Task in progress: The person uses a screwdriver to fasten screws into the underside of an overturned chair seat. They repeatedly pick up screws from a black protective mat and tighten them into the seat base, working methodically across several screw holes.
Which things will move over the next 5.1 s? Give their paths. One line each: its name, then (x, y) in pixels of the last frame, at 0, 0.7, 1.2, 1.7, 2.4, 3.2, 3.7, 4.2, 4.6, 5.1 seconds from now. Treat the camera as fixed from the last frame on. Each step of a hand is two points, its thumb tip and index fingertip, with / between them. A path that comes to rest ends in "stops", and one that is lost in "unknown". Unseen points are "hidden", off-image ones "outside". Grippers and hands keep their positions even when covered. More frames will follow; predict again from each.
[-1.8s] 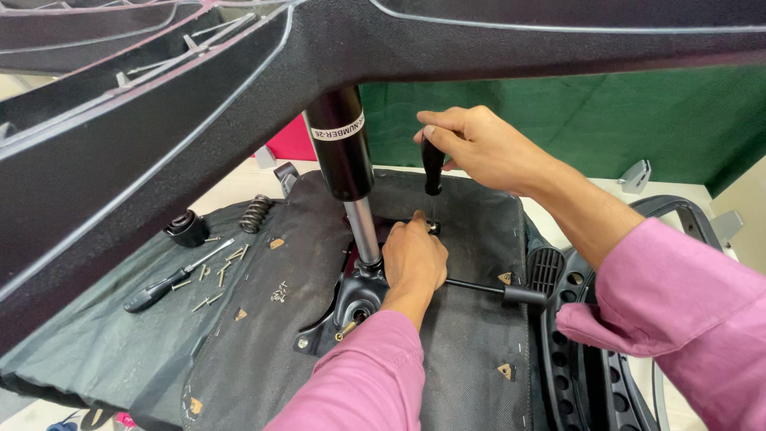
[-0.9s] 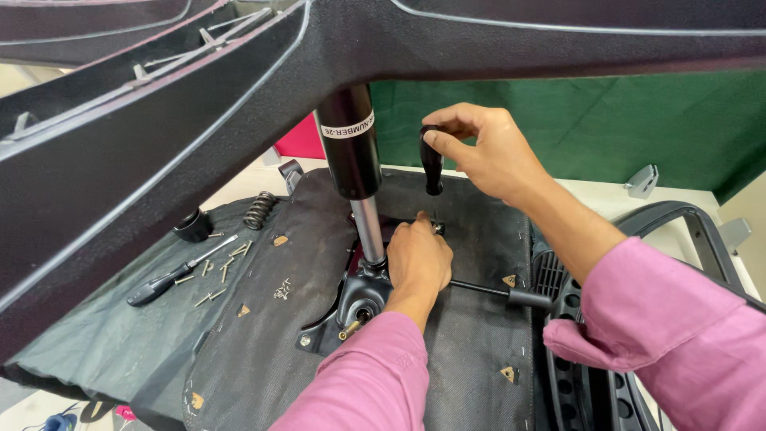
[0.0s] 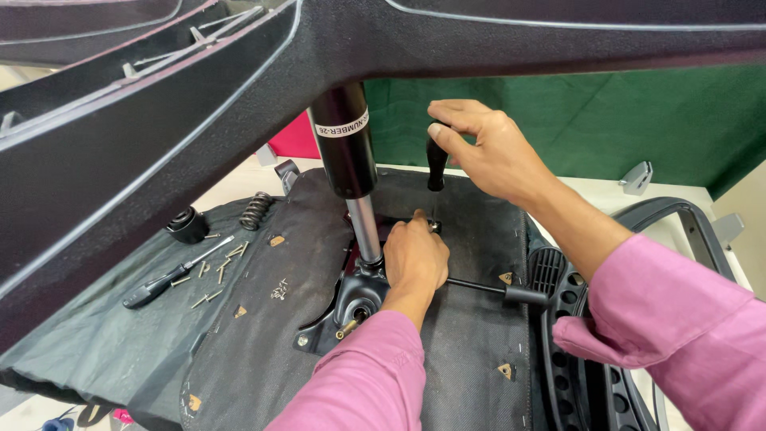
black-handled screwdriver: (437, 163) (436, 163) (429, 165) (427, 164) (433, 166) (434, 168) (436, 167) (430, 166) (421, 168) (428, 164)
right hand: (437, 133)/(431, 112) (431, 147)/(417, 123) (428, 128)/(415, 119) (418, 132)/(415, 127) (429, 134)/(421, 116) (417, 154)/(419, 130) (430, 141)/(421, 129) (433, 145)/(420, 128) (422, 144)/(407, 130) (421, 141)/(417, 122)

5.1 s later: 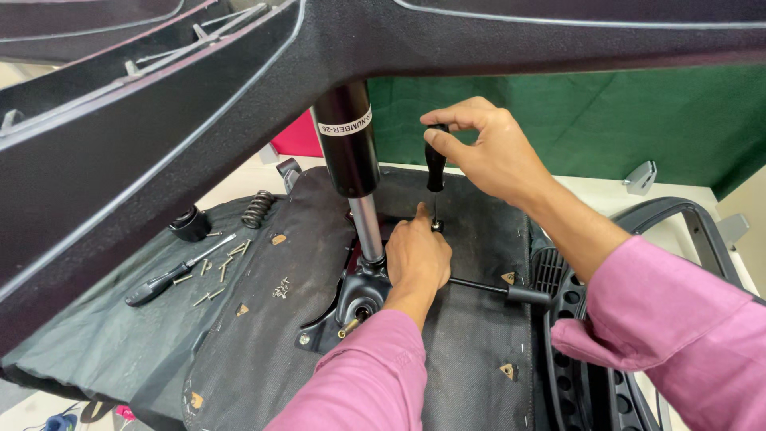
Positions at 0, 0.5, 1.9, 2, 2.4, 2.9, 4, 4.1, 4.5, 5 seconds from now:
black-handled screwdriver: (436, 163) (435, 163) (436, 165) (439, 162) (439, 152) (444, 155) (448, 154) (447, 153) (445, 158) (453, 156)
left hand: (431, 234)/(418, 204) (431, 234)/(419, 207) (480, 188)/(441, 163) (473, 193)/(441, 176) (482, 162)/(441, 156) (469, 143)/(467, 157) (476, 153)/(468, 166) (475, 156)/(469, 168) (484, 173)/(453, 165) (478, 166)/(468, 178)
right hand: (428, 139)/(425, 121) (429, 143)/(429, 125) (419, 153)/(419, 129) (419, 146)/(426, 121) (431, 136)/(442, 110) (432, 137)/(431, 124) (438, 141)/(445, 132) (438, 141)/(446, 133) (427, 153)/(431, 125) (436, 151)/(456, 130)

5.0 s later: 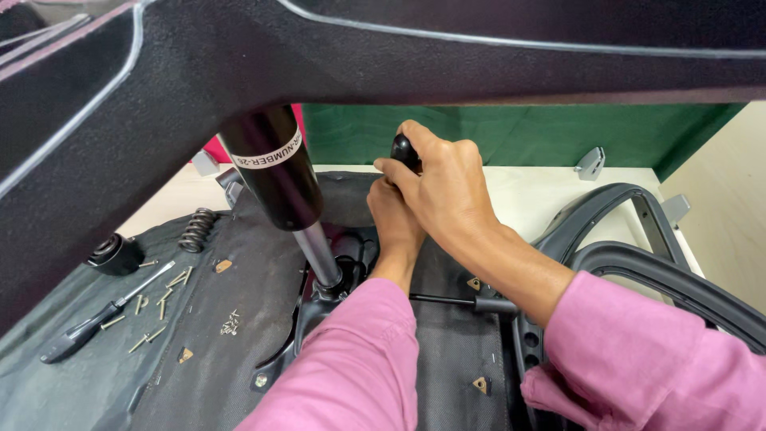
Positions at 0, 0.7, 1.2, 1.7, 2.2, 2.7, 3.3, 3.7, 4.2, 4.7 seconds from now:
black-handled screwdriver: (405, 164) (394, 165) (413, 157) (422, 162) (458, 241) (310, 326) outside outside outside outside
small silver screw: (138, 344) (138, 344) (138, 344) (138, 344) (138, 344) (138, 344) (158, 349) (168, 352) (179, 356) outside
left hand: (433, 172)/(425, 184) (429, 150)/(399, 158) (422, 145)/(430, 155) (440, 166)/(443, 163) (409, 296)/(397, 274) (298, 373)/(299, 358) (64, 407)/(58, 397) (148, 371)/(149, 352) (158, 372)/(163, 362) outside
right hand: (384, 163)/(404, 138) (384, 163)/(365, 129) (398, 158)/(402, 136) (403, 166)/(422, 137) (437, 224)/(471, 197) (283, 347)/(313, 314) outside outside outside outside

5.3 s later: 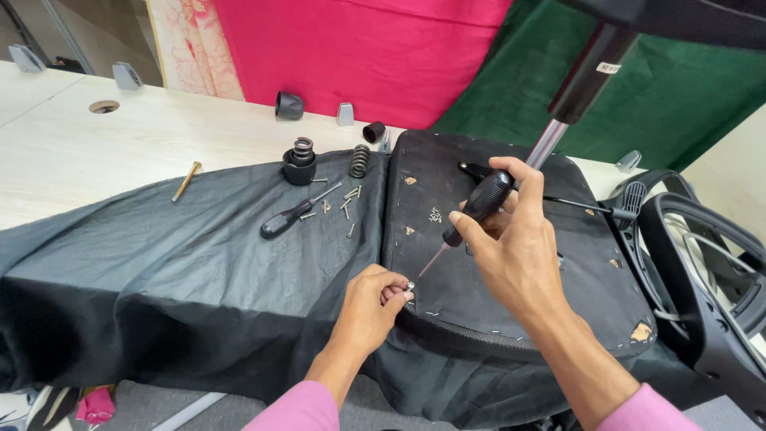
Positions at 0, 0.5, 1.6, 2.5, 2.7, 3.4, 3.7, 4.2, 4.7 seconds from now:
black-handled screwdriver: (474, 213) (461, 213) (430, 221) stops
right hand: (458, 218)/(499, 167) (443, 219)/(481, 162) (435, 188)/(429, 166) (436, 207)/(433, 183) (440, 212)/(452, 190) (425, 201)/(423, 182) (420, 200)/(454, 195) (428, 213)/(459, 211) (419, 220)/(450, 217)

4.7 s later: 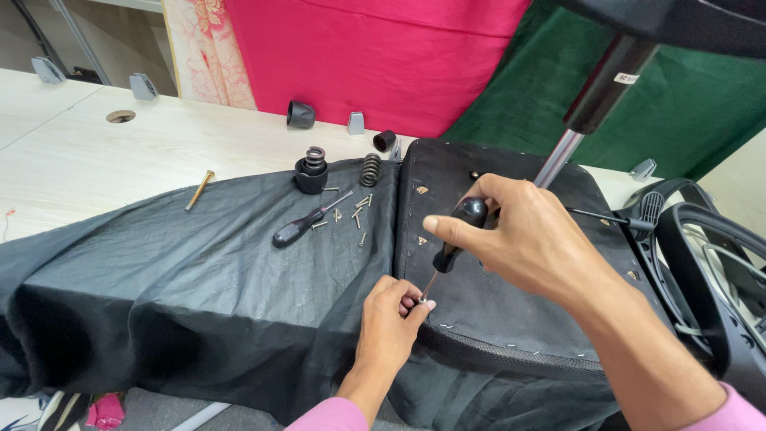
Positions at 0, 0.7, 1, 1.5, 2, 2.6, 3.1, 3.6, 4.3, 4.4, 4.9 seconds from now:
black-handled screwdriver: (456, 239) (463, 240) (463, 237) (464, 235) (472, 238) (465, 237) (455, 239) (460, 240) (472, 237) stops
right hand: (446, 233)/(477, 230) (448, 231)/(438, 212) (450, 225)/(459, 214) (453, 215)/(462, 194) (454, 227)/(475, 201) (460, 223)/(455, 215) (462, 238)/(485, 225) (459, 225)/(483, 227) (456, 247)/(480, 219) (460, 242)/(470, 221) (465, 220)/(509, 236)

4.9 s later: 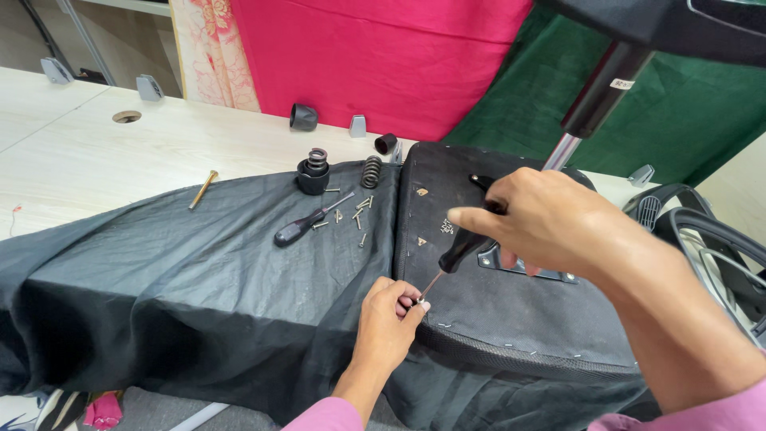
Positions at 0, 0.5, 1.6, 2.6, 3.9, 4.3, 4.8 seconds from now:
left hand: (424, 305)/(419, 298) (424, 304)/(418, 299) (425, 304)/(417, 300) (424, 305)/(417, 299) (437, 321)/(414, 297) (451, 328)/(394, 260) (452, 325)/(384, 267)
right hand: (463, 222)/(505, 237) (468, 237)/(482, 219) (456, 244)/(477, 233) (447, 223)/(494, 243) (449, 256)/(457, 219) (443, 239)/(464, 212) (457, 251)/(460, 220)

